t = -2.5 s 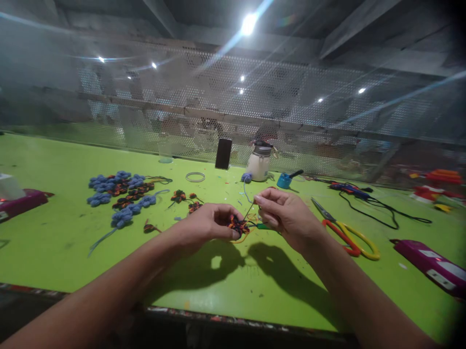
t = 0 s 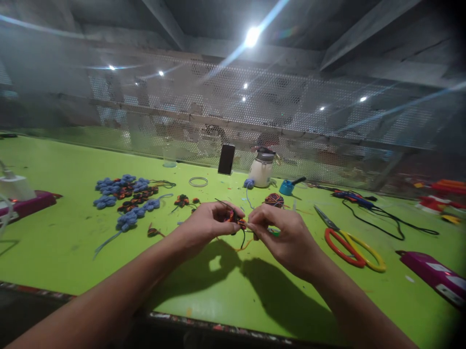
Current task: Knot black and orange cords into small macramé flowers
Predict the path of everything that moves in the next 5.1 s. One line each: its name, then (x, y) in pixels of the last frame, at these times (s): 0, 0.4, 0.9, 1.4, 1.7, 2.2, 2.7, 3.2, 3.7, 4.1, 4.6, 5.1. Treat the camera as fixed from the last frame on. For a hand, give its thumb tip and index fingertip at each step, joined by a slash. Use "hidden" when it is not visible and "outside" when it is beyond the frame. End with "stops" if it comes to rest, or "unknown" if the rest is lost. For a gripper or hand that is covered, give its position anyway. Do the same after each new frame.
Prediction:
black and orange cord flower: (238, 221) (241, 225) (238, 225) (235, 221) (235, 223) (240, 230) (244, 230) (240, 237) (231, 234) (228, 220) (230, 221) (232, 237)
left hand: (244, 228)/(244, 216) (243, 236)/(246, 223) (238, 237)/(242, 224) (242, 231)/(243, 225) (238, 232)/(242, 226) (247, 248)/(240, 235) (240, 228)/(244, 230) (225, 235)/(242, 233) (237, 239)/(235, 237) (238, 232)/(235, 223) (240, 233)/(241, 225) (239, 235)/(238, 235)
right hand: (252, 224)/(254, 233) (253, 231)/(262, 235) (252, 234)/(263, 236) (252, 227)/(253, 233) (247, 228)/(245, 234) (242, 230)/(242, 234) (238, 228)/(243, 229) (248, 226)/(246, 229) (250, 232)/(249, 237) (247, 229)/(245, 235) (250, 221)/(250, 226) (245, 226)/(244, 233)

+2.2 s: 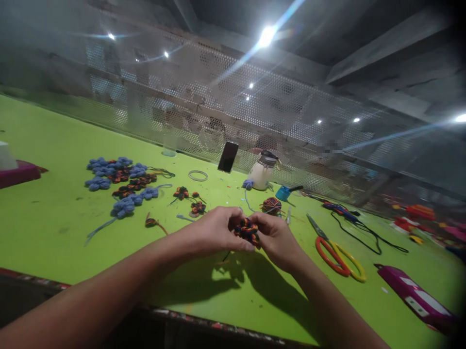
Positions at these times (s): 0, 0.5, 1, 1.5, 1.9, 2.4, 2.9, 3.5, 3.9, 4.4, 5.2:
black and orange cord flower: (246, 231) (252, 232) (248, 238) (237, 234) (237, 220) (237, 221) (237, 237) (237, 233) (232, 220) (236, 225) (232, 226)
left hand: (254, 250)/(245, 236) (250, 230)/(253, 232) (236, 235)/(253, 235) (243, 240)/(240, 237) (245, 233)/(243, 224) (247, 234)/(248, 226) (245, 236)/(243, 236) (247, 231)/(245, 233) (243, 214)/(240, 216) (247, 223)/(245, 225) (242, 216)/(239, 219)
right hand: (247, 231)/(246, 235) (245, 228)/(248, 230) (255, 228)/(253, 231) (255, 234)/(254, 239) (255, 231)/(253, 237) (257, 223)/(257, 228) (251, 227)/(249, 234) (250, 218)/(246, 221) (254, 217)/(253, 221) (244, 216)/(244, 220) (241, 232)/(237, 232)

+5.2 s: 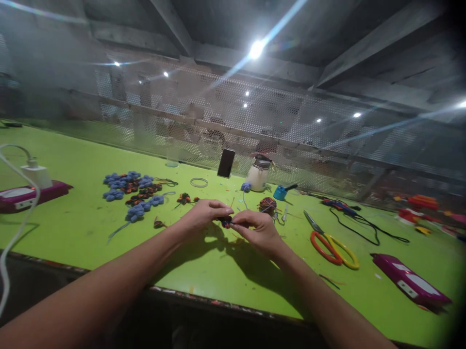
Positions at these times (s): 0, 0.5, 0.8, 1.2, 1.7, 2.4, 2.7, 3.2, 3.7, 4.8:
black and orange cord flower: (226, 221) (232, 222) (228, 225) (229, 230) (224, 226) (226, 227) (229, 222) (231, 221) (234, 223) (232, 231)
left hand: (233, 212)/(232, 215) (237, 217)/(238, 219) (238, 216)/(235, 221) (240, 226)/(239, 232) (236, 216)/(235, 226) (233, 221)/(233, 218) (234, 219)/(233, 218) (233, 212)/(236, 217) (235, 213)/(240, 214) (241, 224)/(234, 219)
right hand: (233, 225)/(230, 226) (239, 216)/(239, 219) (242, 212)/(244, 216) (242, 215)/(240, 219) (236, 213)/(233, 221) (236, 224)/(232, 226) (236, 220)/(233, 217) (237, 216)/(236, 222) (238, 218)/(237, 218) (242, 219)/(239, 225)

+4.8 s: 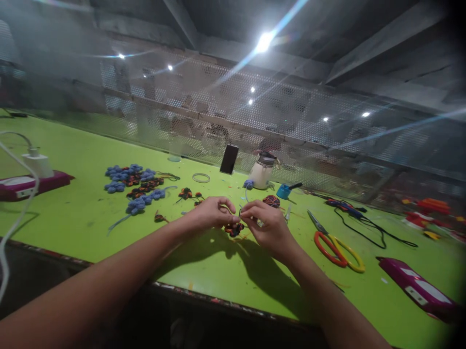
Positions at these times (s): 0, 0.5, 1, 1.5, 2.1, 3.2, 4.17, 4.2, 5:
left hand: (244, 221)/(236, 216) (240, 230)/(238, 229) (238, 221)/(234, 219) (240, 218)/(235, 218) (239, 223)/(237, 222) (234, 221)/(231, 217) (238, 221)/(235, 217) (239, 220)/(235, 217) (235, 224)/(237, 222)
right hand: (245, 217)/(242, 222) (241, 220)/(236, 226) (238, 226)/(236, 228) (242, 219)/(241, 224) (239, 220)/(239, 223) (238, 229)/(237, 237) (236, 225)/(234, 227) (235, 225)/(234, 228) (240, 224)/(238, 229)

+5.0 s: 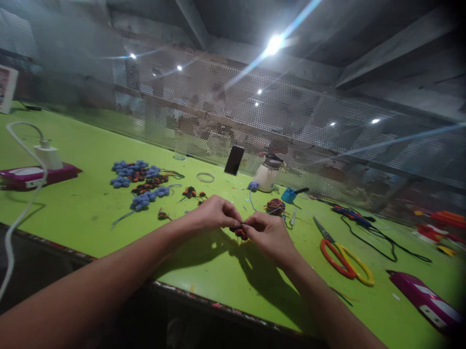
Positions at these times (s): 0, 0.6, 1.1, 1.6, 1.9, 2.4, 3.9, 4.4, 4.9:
left hand: (240, 227)/(241, 225) (242, 224)/(243, 222) (242, 227)/(245, 226) (242, 226)/(243, 225) (243, 225)/(245, 225) (236, 224)/(244, 225) (238, 230)/(237, 220) (234, 225)/(238, 224) (237, 218)/(243, 210)
right hand: (245, 227)/(243, 232) (244, 227)/(245, 231) (243, 228)/(246, 231) (243, 228)/(244, 231) (244, 227)/(246, 230) (241, 228)/(242, 230) (243, 228)/(238, 233) (237, 229)/(235, 235) (239, 220)/(240, 221)

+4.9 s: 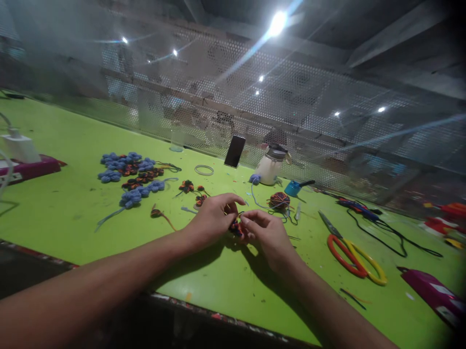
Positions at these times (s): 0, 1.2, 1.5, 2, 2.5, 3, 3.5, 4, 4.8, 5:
black and orange cord flower: (237, 228) (237, 217) (240, 218) (245, 215) (244, 217) (244, 215) (244, 224) (242, 218) (243, 216) (244, 215)
left hand: (238, 215)/(245, 206) (237, 202)/(241, 196) (234, 208)/(236, 199) (247, 224)/(247, 211) (248, 225)/(249, 206) (242, 221)/(248, 201) (241, 229)/(253, 218) (241, 223)/(253, 207) (241, 220)/(249, 207) (243, 220)/(249, 206)
right hand: (240, 218)/(241, 219) (246, 225)/(243, 229) (245, 226)/(240, 210) (250, 210)/(248, 215) (247, 209)/(247, 218) (246, 211)/(248, 222) (251, 225)/(238, 220) (248, 224)/(246, 214) (261, 205)/(256, 200) (259, 215)/(250, 200)

